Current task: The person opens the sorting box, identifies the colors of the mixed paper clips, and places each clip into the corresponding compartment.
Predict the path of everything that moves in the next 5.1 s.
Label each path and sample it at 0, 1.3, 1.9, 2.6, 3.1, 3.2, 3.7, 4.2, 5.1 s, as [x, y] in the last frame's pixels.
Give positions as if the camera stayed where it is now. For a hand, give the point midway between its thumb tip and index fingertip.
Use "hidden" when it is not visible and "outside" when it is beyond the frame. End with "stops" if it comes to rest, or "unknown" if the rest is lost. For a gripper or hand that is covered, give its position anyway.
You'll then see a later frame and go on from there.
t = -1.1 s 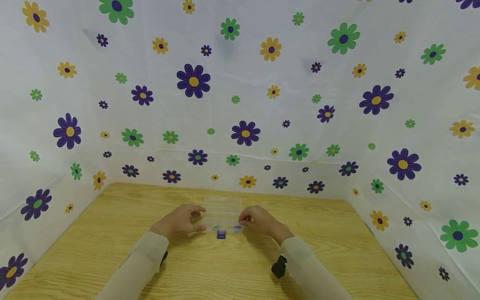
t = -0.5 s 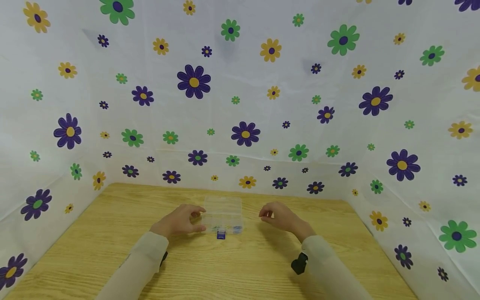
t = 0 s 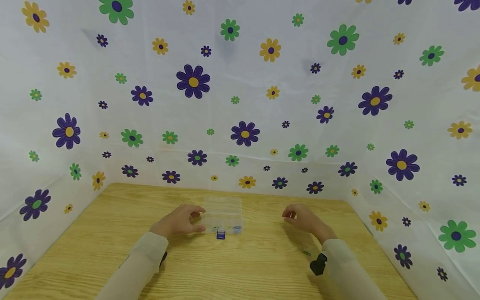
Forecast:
yellow paper clip: hidden hidden hidden hidden [292, 225] [292, 225] [290, 225] [285, 226] [271, 222]
right hand: [283, 216] [296, 222] [292, 222] [292, 221] [292, 223] [292, 223] [289, 222] [284, 222] [272, 218]

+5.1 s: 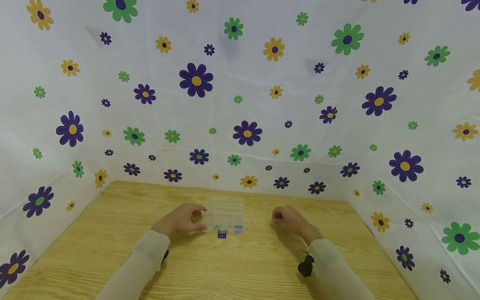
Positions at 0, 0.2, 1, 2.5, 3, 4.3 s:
yellow paper clip: [273, 222] [270, 221] [258, 220] [244, 223] [240, 224] [230, 227]
right hand: [273, 218] [271, 218] [260, 217] [245, 220] [241, 222] [232, 221]

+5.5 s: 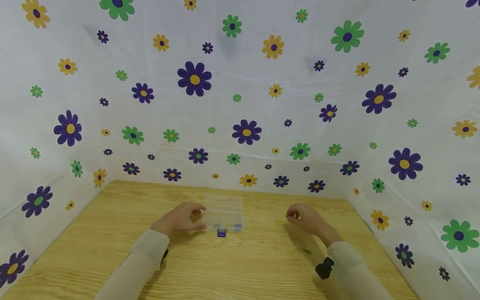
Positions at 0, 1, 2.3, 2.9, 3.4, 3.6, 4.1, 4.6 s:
yellow paper clip: hidden [312, 231] [295, 221] [275, 216] [261, 217] [255, 217] [242, 218] [234, 223]
right hand: [286, 216] [311, 228] [295, 219] [277, 214] [262, 215] [256, 215] [244, 217] [237, 220]

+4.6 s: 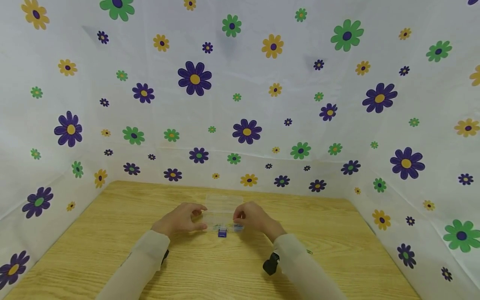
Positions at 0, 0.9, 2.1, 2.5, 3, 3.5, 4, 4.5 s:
yellow paper clip: hidden hidden hidden [280, 224] [281, 224] [279, 224] [272, 219] [262, 216]
right hand: [236, 219] [233, 219] [271, 211] [279, 219] [281, 220] [279, 221] [273, 215] [263, 213]

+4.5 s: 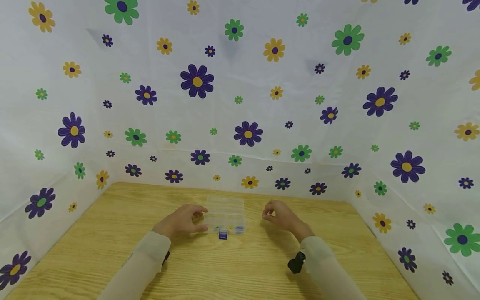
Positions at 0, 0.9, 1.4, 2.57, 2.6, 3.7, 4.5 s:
yellow paper clip: [263, 218] [250, 217] [245, 218] [234, 223] [234, 223] hidden hidden
right hand: [264, 215] [251, 214] [247, 215] [236, 219] [236, 220] [254, 221] [273, 229]

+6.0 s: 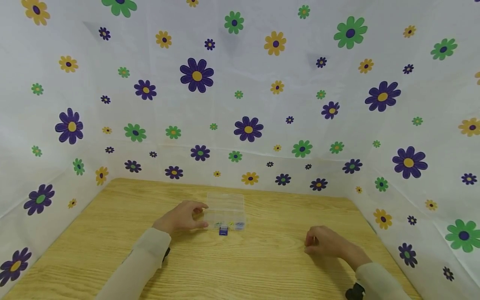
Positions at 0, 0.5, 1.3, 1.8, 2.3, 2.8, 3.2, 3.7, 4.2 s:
green paper clip: [307, 251] [307, 250] [296, 245] [283, 235] [272, 230] [265, 227] [258, 225] [246, 225] [241, 223]
right hand: [305, 246] [305, 247] [295, 238] [283, 232] [273, 228] [266, 225] [259, 224] [248, 224] [243, 222]

